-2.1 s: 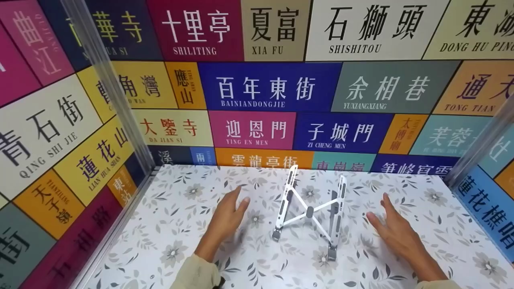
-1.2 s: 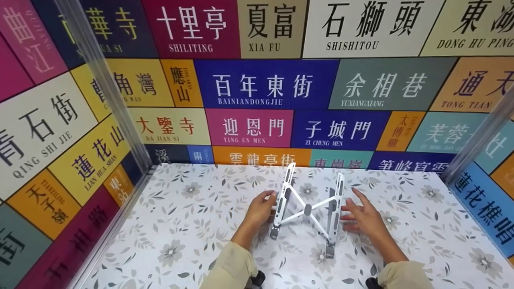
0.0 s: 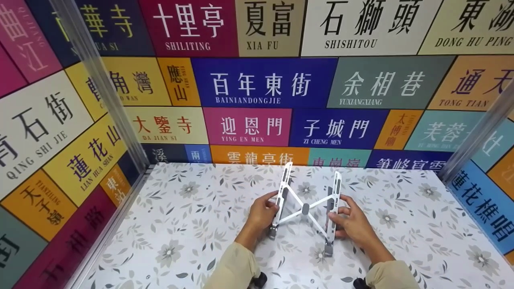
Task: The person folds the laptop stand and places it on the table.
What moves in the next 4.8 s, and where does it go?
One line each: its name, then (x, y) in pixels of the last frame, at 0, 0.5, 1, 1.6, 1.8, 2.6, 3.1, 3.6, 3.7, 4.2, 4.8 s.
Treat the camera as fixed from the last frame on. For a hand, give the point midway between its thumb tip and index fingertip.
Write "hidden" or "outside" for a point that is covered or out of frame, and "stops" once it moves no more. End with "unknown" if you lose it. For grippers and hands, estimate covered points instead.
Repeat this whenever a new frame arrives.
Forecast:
silver folding laptop stand: (305, 210) (303, 209) (300, 211) (299, 211) (299, 211) (299, 211) (299, 210) (299, 209) (299, 208) (298, 206) (298, 203)
left hand: (283, 195) (279, 198) (277, 200) (276, 201) (276, 204) (275, 203) (275, 203) (278, 203) (278, 203) (279, 203) (282, 202)
right hand: (337, 200) (332, 199) (330, 198) (329, 197) (330, 198) (331, 201) (330, 202) (328, 201) (328, 202) (325, 202) (319, 201)

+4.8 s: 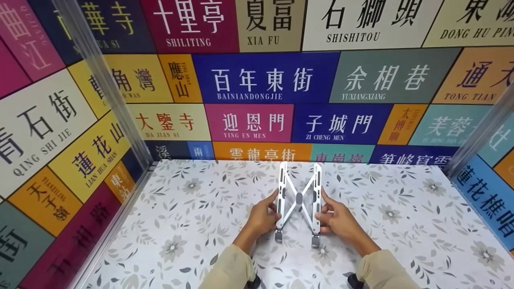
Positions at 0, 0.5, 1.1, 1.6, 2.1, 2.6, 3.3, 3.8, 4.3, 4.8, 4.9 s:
left hand: (284, 198) (288, 197) (291, 199) (296, 199) (297, 199) (298, 200) (302, 209) stops
right hand: (321, 197) (318, 196) (313, 194) (309, 194) (309, 195) (310, 194) (315, 182) (310, 161) (302, 160) stops

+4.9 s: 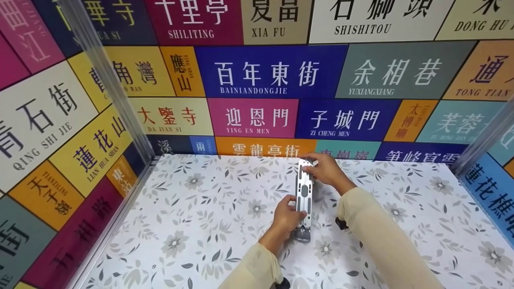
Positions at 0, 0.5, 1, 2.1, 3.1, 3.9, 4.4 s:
left hand: (308, 204) (308, 205) (304, 207) (300, 211) (291, 209) (286, 230) (286, 232)
right hand: (305, 159) (308, 161) (310, 164) (317, 171) (326, 166) (319, 191) (319, 193)

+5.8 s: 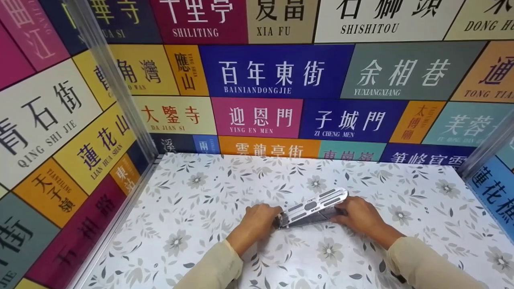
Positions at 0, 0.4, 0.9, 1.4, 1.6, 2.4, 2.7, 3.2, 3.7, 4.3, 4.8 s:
left hand: (279, 217) (280, 213) (278, 209) (277, 206) (277, 206) (281, 203) (296, 204) (304, 208) stops
right hand: (337, 210) (342, 217) (343, 228) (342, 236) (342, 236) (342, 235) (341, 233) (344, 231) (344, 231) (342, 234) (341, 238)

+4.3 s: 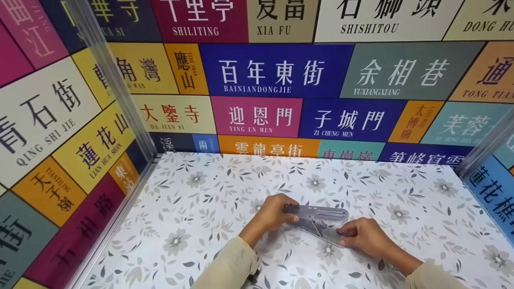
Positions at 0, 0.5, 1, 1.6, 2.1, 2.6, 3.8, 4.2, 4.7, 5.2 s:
left hand: (303, 208) (300, 208) (300, 207) (302, 206) (302, 203) (304, 204) (303, 203) (304, 203) (292, 193) (294, 224)
right hand: (341, 233) (340, 236) (337, 242) (332, 248) (326, 251) (310, 262) (310, 260) (310, 258) (317, 235) (316, 232)

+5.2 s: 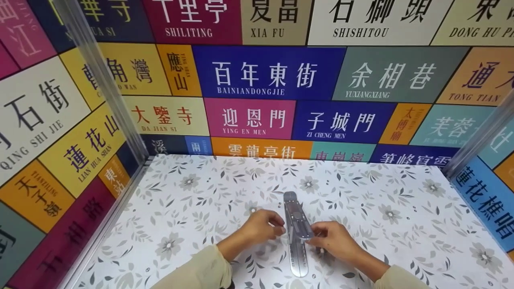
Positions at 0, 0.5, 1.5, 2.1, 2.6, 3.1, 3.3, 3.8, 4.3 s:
silver folding laptop stand: (297, 219) (297, 220) (297, 214) (296, 215) (296, 223) (295, 229) (295, 231) stops
left hand: (288, 225) (297, 234) (295, 222) (295, 212) (295, 210) (294, 218) (293, 220) (301, 239) (300, 256)
right hand: (310, 233) (308, 235) (304, 224) (305, 206) (303, 211) (303, 216) (303, 219) (303, 233) (304, 260)

